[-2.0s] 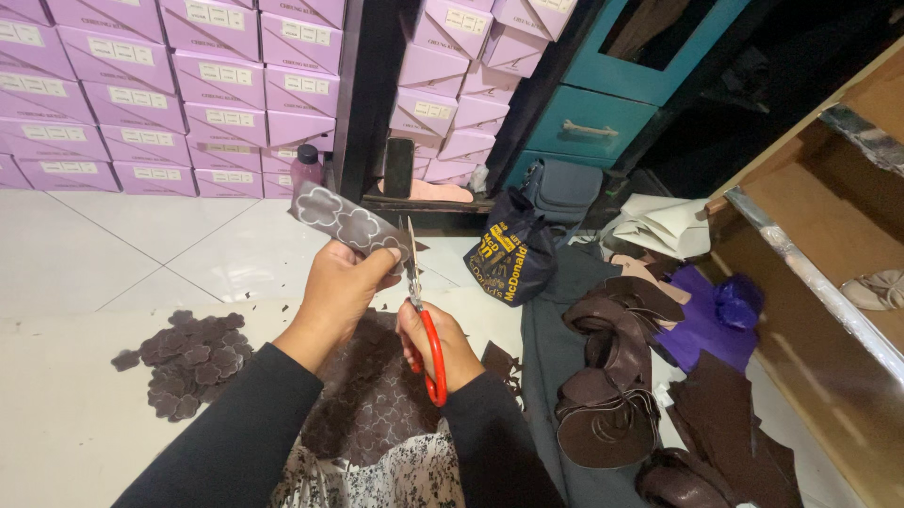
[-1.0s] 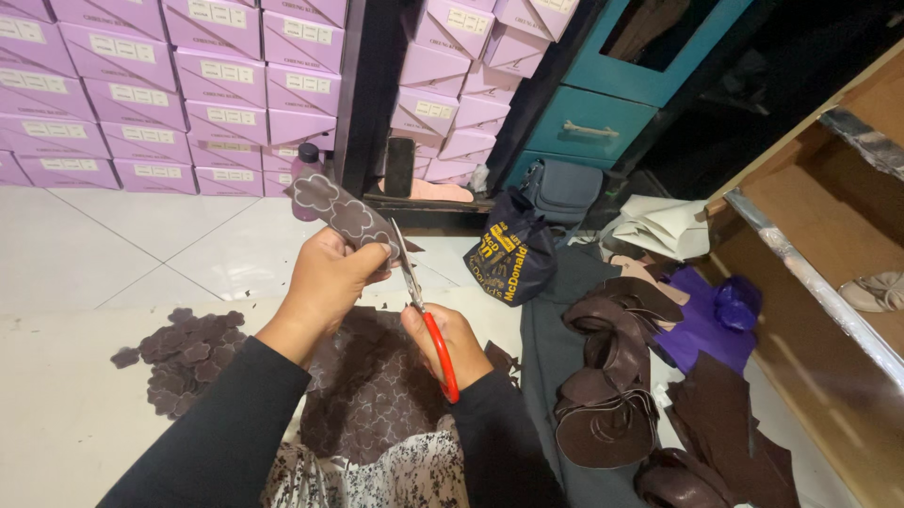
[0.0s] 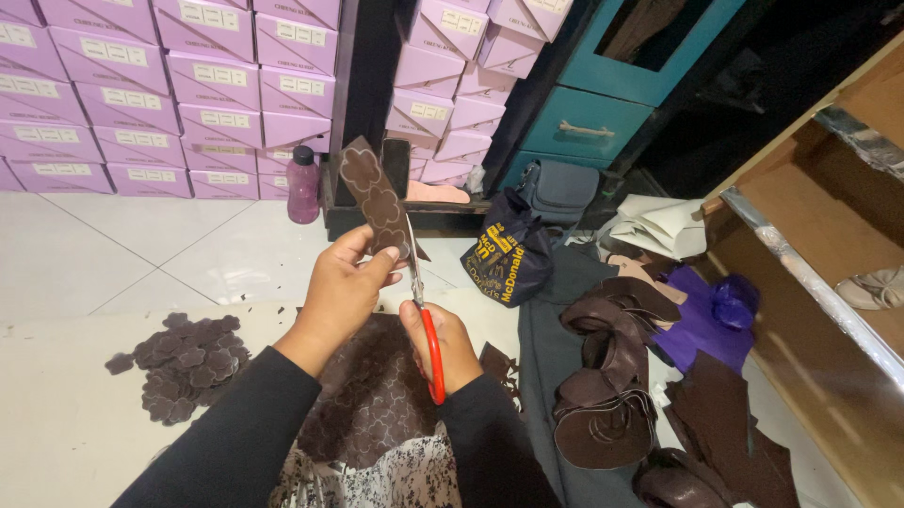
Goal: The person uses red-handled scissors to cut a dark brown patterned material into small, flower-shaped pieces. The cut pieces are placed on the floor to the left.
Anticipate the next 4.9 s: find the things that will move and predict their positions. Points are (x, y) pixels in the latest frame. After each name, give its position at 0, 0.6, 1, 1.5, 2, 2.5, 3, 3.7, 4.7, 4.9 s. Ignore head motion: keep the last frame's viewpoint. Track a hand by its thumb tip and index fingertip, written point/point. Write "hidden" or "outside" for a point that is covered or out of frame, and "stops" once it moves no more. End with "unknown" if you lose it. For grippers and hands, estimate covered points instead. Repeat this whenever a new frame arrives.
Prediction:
red-handled scissors: (422, 308) (415, 314) (412, 314) (413, 313) (417, 315) (418, 311) (417, 308) (418, 314) (410, 295) (409, 289)
brown flower-patterned strip: (376, 199) (383, 194) (384, 195) (393, 201) (395, 212) (389, 204) (384, 201) (394, 207) (392, 198) (391, 197)
left hand: (393, 252)/(399, 233) (374, 249)/(379, 201) (369, 248)/(372, 191) (377, 258)/(382, 205) (390, 253)/(385, 203) (391, 248)/(379, 203) (395, 249)/(383, 214) (383, 254)/(387, 207) (376, 232)/(373, 240) (377, 227)/(374, 236)
right hand: (407, 305)/(414, 336) (400, 312)/(414, 344) (394, 313)/(410, 346) (397, 310)/(404, 341) (402, 312)/(408, 343) (401, 307)/(405, 338) (398, 304)/(398, 336) (402, 310)/(407, 344) (394, 290)/(393, 314) (394, 286)/(395, 308)

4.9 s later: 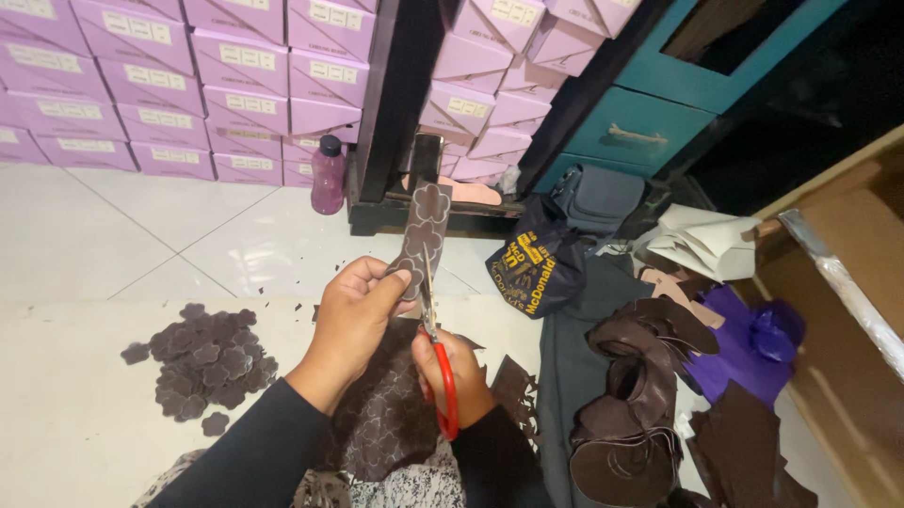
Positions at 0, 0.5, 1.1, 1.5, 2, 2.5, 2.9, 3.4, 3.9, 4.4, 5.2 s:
brown flower-patterned strip: (424, 237) (421, 240) (436, 245) (438, 250) (427, 261) (425, 266) (424, 272) (422, 276) (429, 275) (440, 276) (431, 258)
left hand: (405, 272)/(400, 281) (392, 266)/(390, 272) (405, 283)/(412, 286) (401, 277)/(413, 277) (392, 280)/(400, 290) (392, 281)/(399, 288) (389, 290)/(393, 300) (386, 286)/(396, 294) (391, 289)/(395, 298) (405, 299)/(406, 304) (414, 291)/(415, 295)
right hand: (418, 338)/(418, 359) (413, 339)/(417, 363) (414, 340)/(411, 358) (417, 342)/(421, 366) (411, 350)/(415, 374) (412, 352)/(422, 381) (412, 358)/(421, 380) (408, 358)/(429, 386) (412, 357)/(426, 384) (418, 355)/(421, 383) (419, 346)/(406, 363)

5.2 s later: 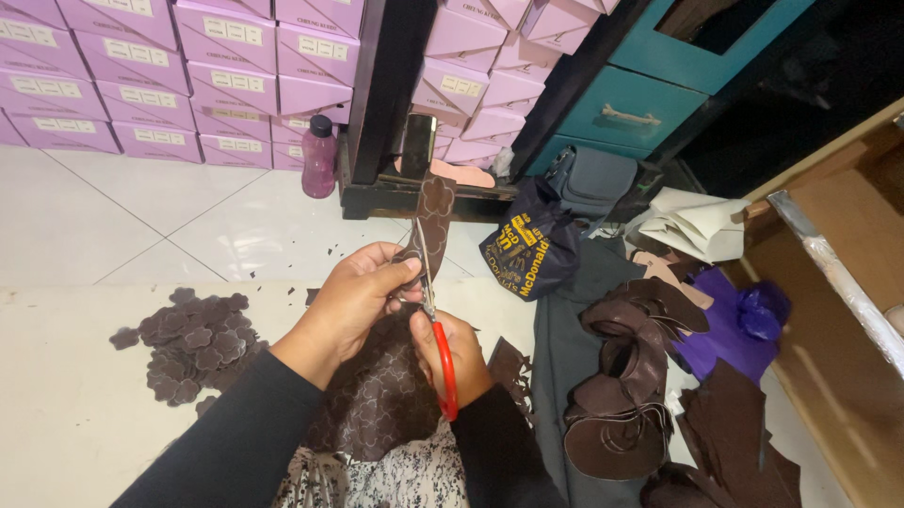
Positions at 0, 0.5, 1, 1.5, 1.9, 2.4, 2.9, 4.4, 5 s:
red-handled scissors: (435, 322) (437, 324) (426, 333) (433, 341) (439, 330) (440, 325) (432, 326) (446, 323) (449, 321)
brown flower-patterned strip: (431, 229) (434, 233) (429, 238) (433, 250) (445, 243) (463, 243) (451, 254) (484, 266) (476, 267)
left hand: (414, 262)/(415, 266) (410, 259)/(406, 261) (398, 266)/(384, 270) (395, 270)/(382, 280) (415, 272)/(415, 266) (416, 260)/(408, 274) (417, 264)/(421, 266) stops
right hand: (420, 316)/(407, 335) (423, 321)/(426, 351) (417, 337)/(413, 368) (418, 341)/(429, 370) (424, 326)/(425, 356) (426, 324)/(425, 353) (429, 321)/(410, 355) (433, 317)/(426, 344) (438, 316)/(437, 348)

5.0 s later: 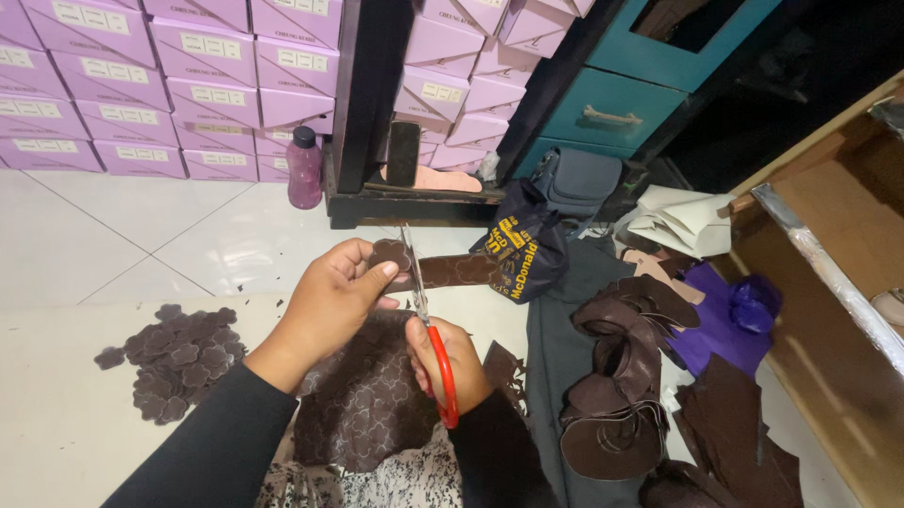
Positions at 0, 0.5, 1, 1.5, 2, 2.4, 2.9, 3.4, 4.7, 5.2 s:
red-handled scissors: (428, 325) (421, 326) (422, 326) (422, 326) (423, 329) (419, 329) (419, 330) (417, 327) (463, 313) (478, 307)
brown flower-patterned strip: (452, 270) (448, 282) (446, 285) (445, 275) (437, 289) (427, 286) (426, 288) (424, 280) (402, 343) (430, 326)
small brown flower cutout: (391, 258) (386, 254) (388, 257) (386, 254) (379, 260) (380, 263) (377, 262) (383, 259) (383, 284) hidden
left hand: (392, 266)/(396, 264) (387, 262)/(392, 266) (389, 266)/(390, 269) (386, 264)/(389, 266) (379, 265)/(381, 262) (382, 269)/(383, 274) (385, 265)/(385, 274) (388, 263)/(387, 270) (384, 289)/(390, 291) (202, 315)/(160, 309)
right hand: (416, 320)/(417, 353) (408, 321)/(409, 357) (410, 323)/(410, 358) (408, 321)/(411, 357) (410, 327)/(417, 363) (405, 328)/(409, 360) (403, 326)/(408, 358) (400, 324)/(404, 355) (422, 336)/(433, 329) (442, 310)/(453, 310)

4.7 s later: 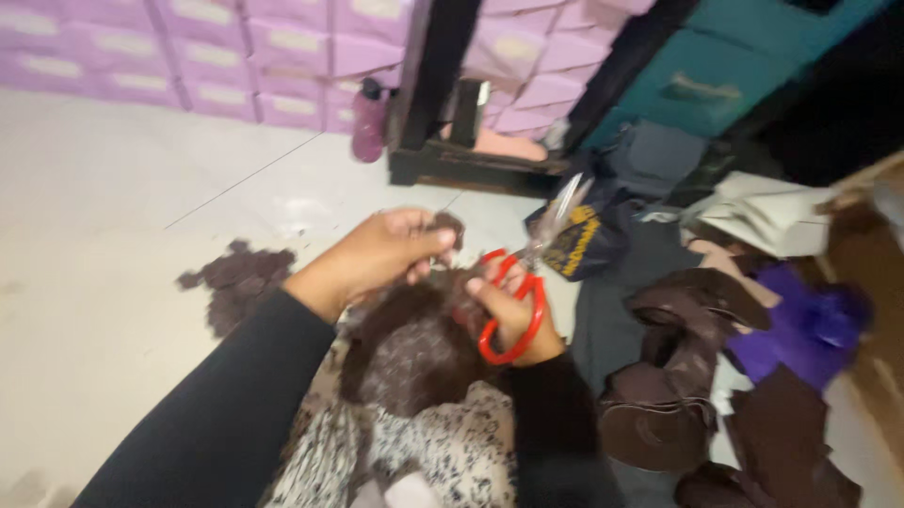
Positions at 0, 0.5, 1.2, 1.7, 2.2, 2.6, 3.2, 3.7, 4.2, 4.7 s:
red-handled scissors: (525, 271) (538, 270) (552, 259) (582, 261) (596, 275) (593, 274) (596, 273) (537, 279) (537, 279) (530, 281)
brown flower-patterned strip: (459, 294) (485, 283) (487, 269) (511, 290) (520, 259) (549, 244) (512, 231) (486, 182) (492, 177) (481, 175)
left hand: (447, 236)/(452, 240) (270, 246)/(233, 235) (478, 283)/(473, 266) (498, 294)/(492, 293) (512, 285)/(521, 281) (540, 257)/(547, 264) (526, 264)/(528, 264) (513, 213)/(508, 216) (525, 208)/(518, 211) (514, 212)/(510, 210)
right hand: (480, 289)/(492, 284) (499, 269)/(511, 270) (503, 261)/(514, 255) (532, 270)/(539, 262) (555, 274)/(548, 279) (548, 281)/(554, 280) (555, 271)/(552, 275) (511, 279)/(511, 294) (519, 269)/(512, 293) (513, 272)/(508, 300)

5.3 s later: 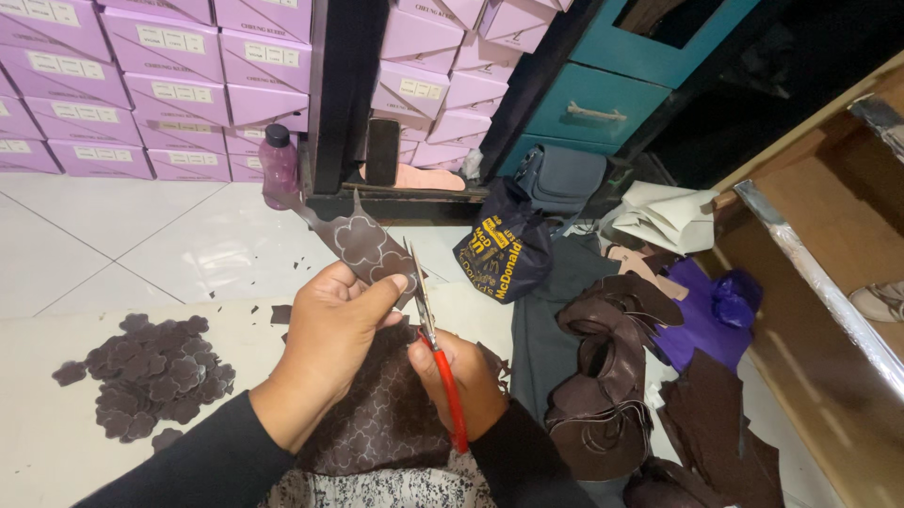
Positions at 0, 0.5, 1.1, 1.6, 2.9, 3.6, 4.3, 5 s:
brown flower-patterned strip: (366, 250) (363, 262) (363, 264) (384, 247) (399, 262) (400, 269) (410, 273) (405, 267)
left hand: (398, 278)/(399, 273) (408, 284)/(396, 293) (408, 280)/(386, 295) (404, 281)/(412, 287) (407, 301)/(408, 310) (405, 307)/(409, 314) (410, 295)/(411, 300) (408, 291)/(408, 293)
right hand: (414, 346)/(425, 371) (421, 345)/(431, 371) (425, 346)/(425, 373) (416, 349)/(427, 364) (431, 359)/(446, 382) (424, 365)/(441, 384) (432, 356)/(432, 374) (432, 353)/(439, 378)

